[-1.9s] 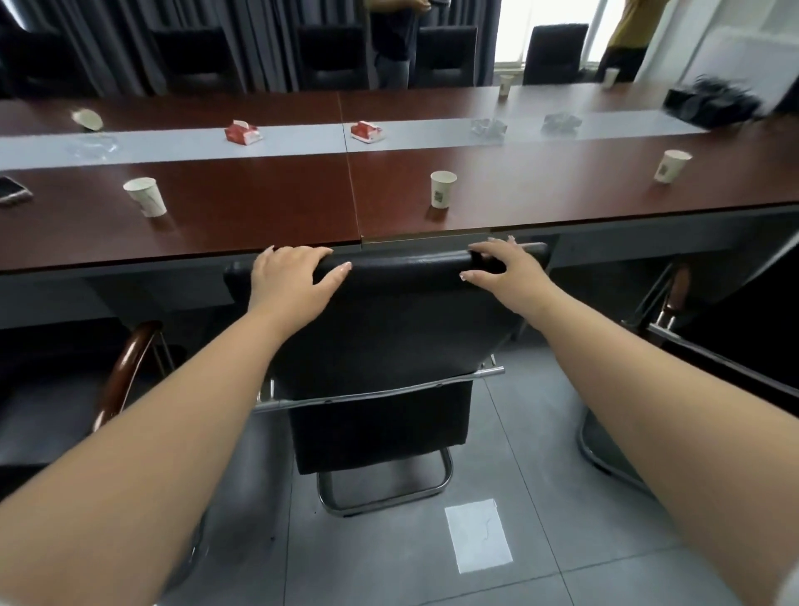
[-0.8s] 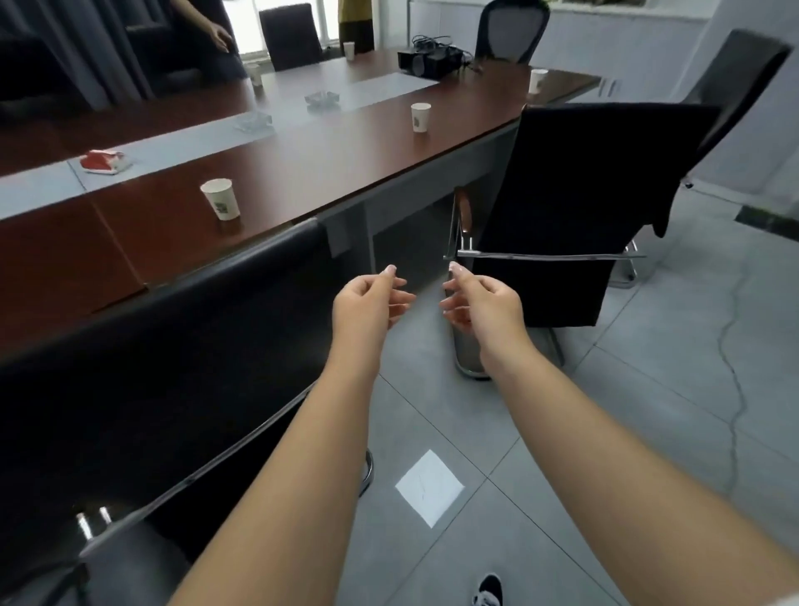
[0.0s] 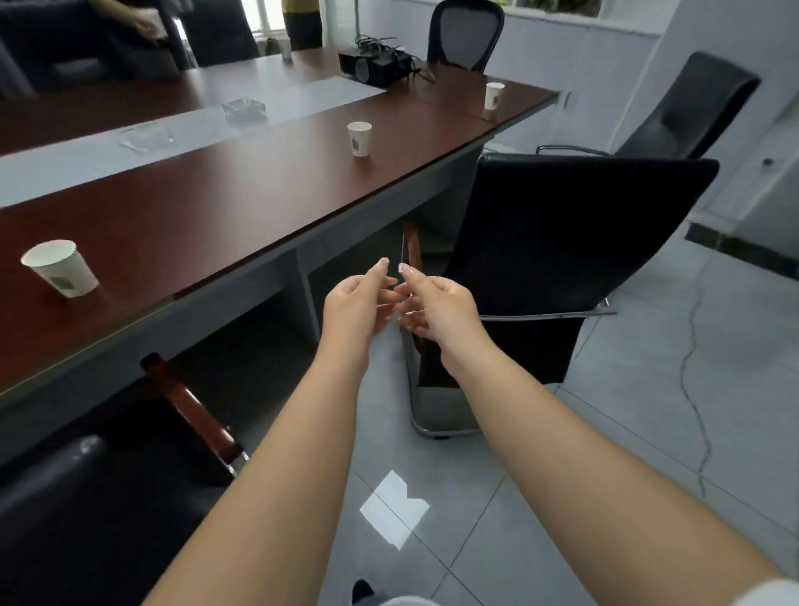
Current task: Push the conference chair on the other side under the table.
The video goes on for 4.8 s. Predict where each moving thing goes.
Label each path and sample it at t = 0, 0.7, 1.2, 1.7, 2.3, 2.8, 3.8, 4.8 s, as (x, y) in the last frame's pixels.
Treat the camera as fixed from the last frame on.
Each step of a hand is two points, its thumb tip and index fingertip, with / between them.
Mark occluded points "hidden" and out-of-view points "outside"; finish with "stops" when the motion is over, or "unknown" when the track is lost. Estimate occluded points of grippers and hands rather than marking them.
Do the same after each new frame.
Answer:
black chair with two wooden armrests: (543, 275) (543, 275) (543, 275) (543, 275) (489, 298) (480, 311) (477, 340) (500, 308)
left hand: (387, 259)/(398, 281) (367, 203)/(375, 216) (381, 212)/(384, 223) (405, 220)/(400, 228) (407, 246)/(403, 254) (383, 283)/(385, 294) (375, 340)/(383, 348) (544, 397)/(549, 395)
right hand: (403, 263)/(396, 288) (387, 204)/(383, 217) (396, 214)/(391, 223) (416, 229)/(415, 234) (406, 248)/(402, 275) (388, 293)/(390, 317) (386, 353)/(391, 375) (568, 379)/(564, 392)

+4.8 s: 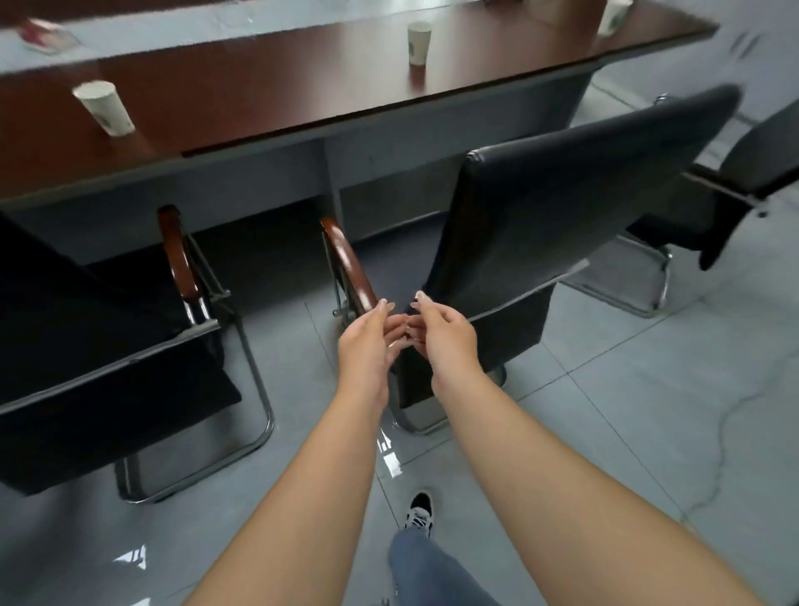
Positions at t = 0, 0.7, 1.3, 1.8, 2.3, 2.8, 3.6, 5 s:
black chair with two wooden armrests: (499, 269) (499, 269) (499, 269) (499, 269) (499, 269) (499, 269) (476, 244) (461, 245)
left hand: (384, 302)/(398, 305) (791, 229)/outside outside (706, 59)/(716, 63) (574, 115)/(582, 118) (518, 173)/(522, 178) (506, 173)/(511, 183) (656, 4)/(639, 7)
right hand: (419, 294)/(408, 305) outside outside (745, 52)/(741, 65) (588, 106)/(596, 112) (521, 167)/(530, 171) (492, 176)/(499, 183) outside

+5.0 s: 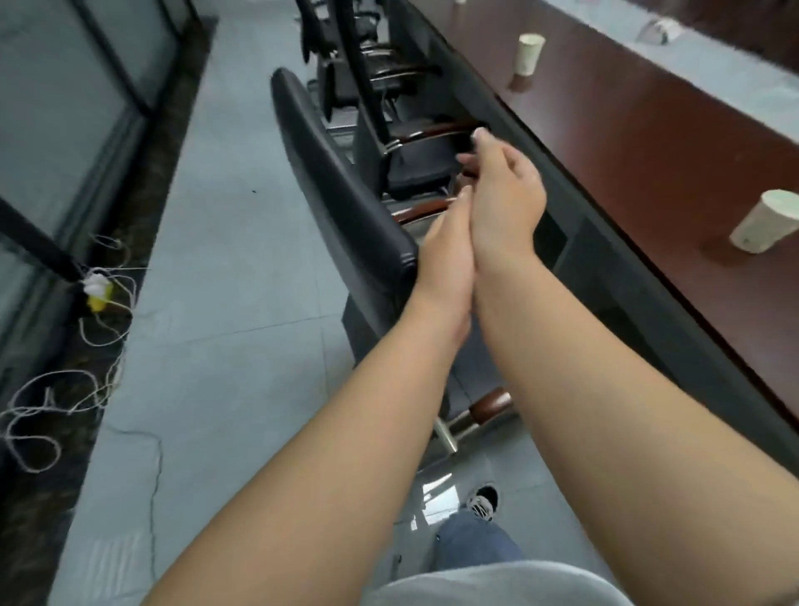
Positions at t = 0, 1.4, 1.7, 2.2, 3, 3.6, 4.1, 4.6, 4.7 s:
black chair with two wooden armrests: (393, 281) (393, 281) (393, 281) (393, 281) (393, 281) (420, 277) (433, 289) (438, 280) (438, 273)
left hand: (474, 191)/(498, 195) outside outside/(14, 85) (206, 12)/(208, 20) (389, 86)/(386, 94) (445, 194)/(437, 198) (463, 200)/(457, 204) (478, 193)/(469, 204) (484, 184)/(476, 197)
right hand: (474, 139)/(469, 151) outside (37, 81)/(48, 96) (211, 10)/(213, 23) (406, 86)/(403, 100) (435, 195)/(425, 207) (456, 194)/(441, 211) (466, 191)/(454, 205) (468, 189)/(459, 202)

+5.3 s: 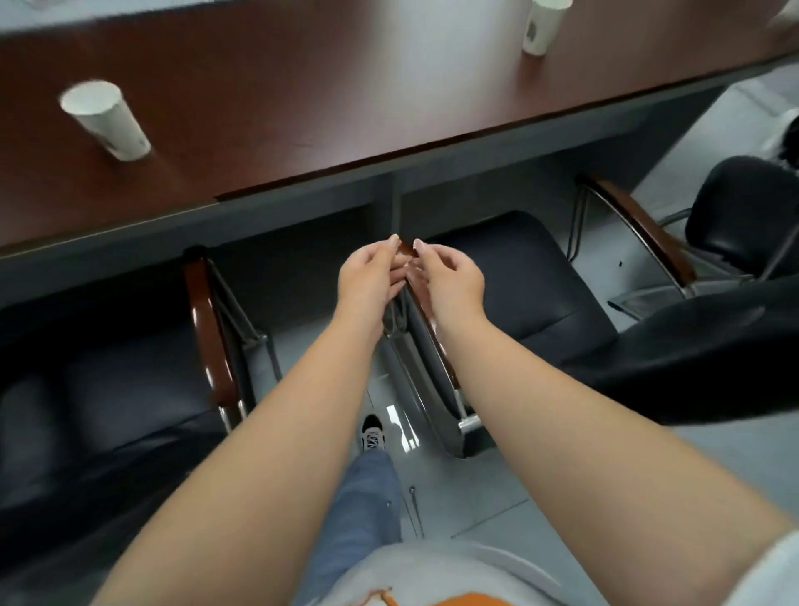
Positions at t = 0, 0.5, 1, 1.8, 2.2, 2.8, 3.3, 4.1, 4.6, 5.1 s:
black chair with two wooden armrests: (574, 331) (574, 331) (574, 331) (574, 331) (574, 331) (586, 309) (557, 284) (547, 291) (534, 287) (535, 297)
left hand: (396, 239)/(404, 241) (611, 322)/(616, 331) unknown
right hand: (412, 249)/(408, 253) (662, 322)/(660, 337) unknown

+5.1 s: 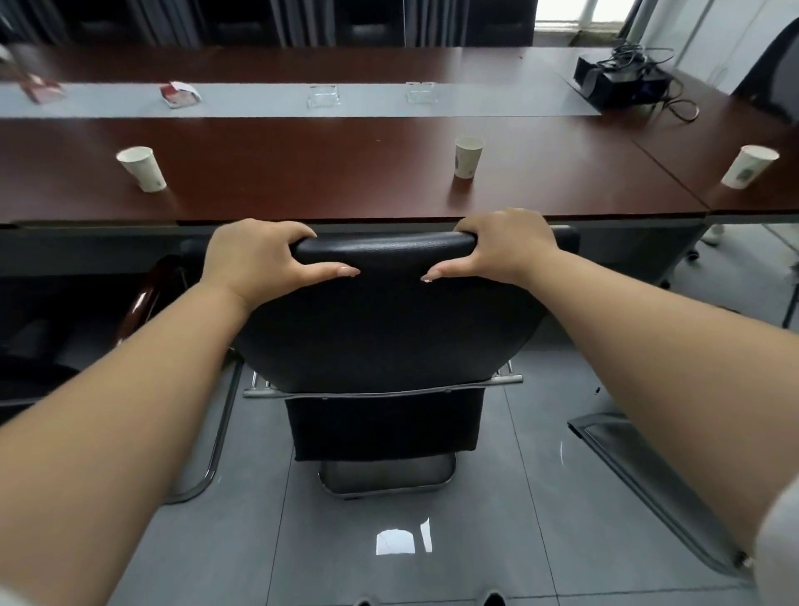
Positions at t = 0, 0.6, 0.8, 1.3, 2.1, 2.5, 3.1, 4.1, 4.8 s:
black chair with one bare metal armrest: (774, 339) (774, 339) (774, 339) (774, 339) (774, 339) (774, 339) outside (797, 287) (756, 500)
left hand: (363, 278)/(313, 229) (364, 203)/(364, 227) (460, 192)/(463, 217) outside/(790, 270) (785, 296)/(784, 314) (741, 332)/(741, 349) (753, 374)/(758, 389) (673, 289)/(668, 298) (651, 253)/(656, 266)
right hand: (421, 274)/(457, 248) (435, 267)/(452, 239) (499, 241)/(499, 226) outside outside outside (780, 389)/(764, 396) (676, 295)/(670, 327) (700, 274)/(690, 280)

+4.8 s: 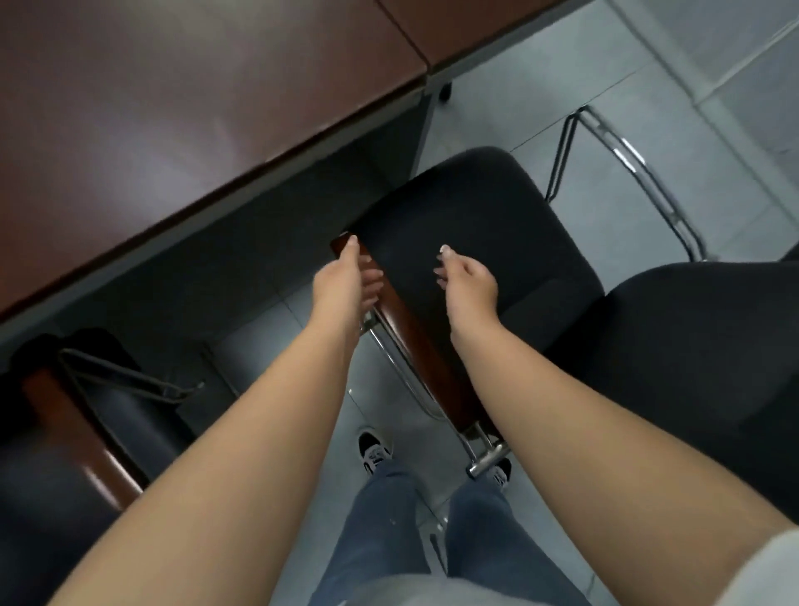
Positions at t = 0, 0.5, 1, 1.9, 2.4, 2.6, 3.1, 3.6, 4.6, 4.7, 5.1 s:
black chair with one bare metal armrest: (549, 306) (549, 306) (549, 306) (549, 306) (549, 306) (549, 306) (549, 306) (549, 306) (549, 306) (549, 306) (447, 397)

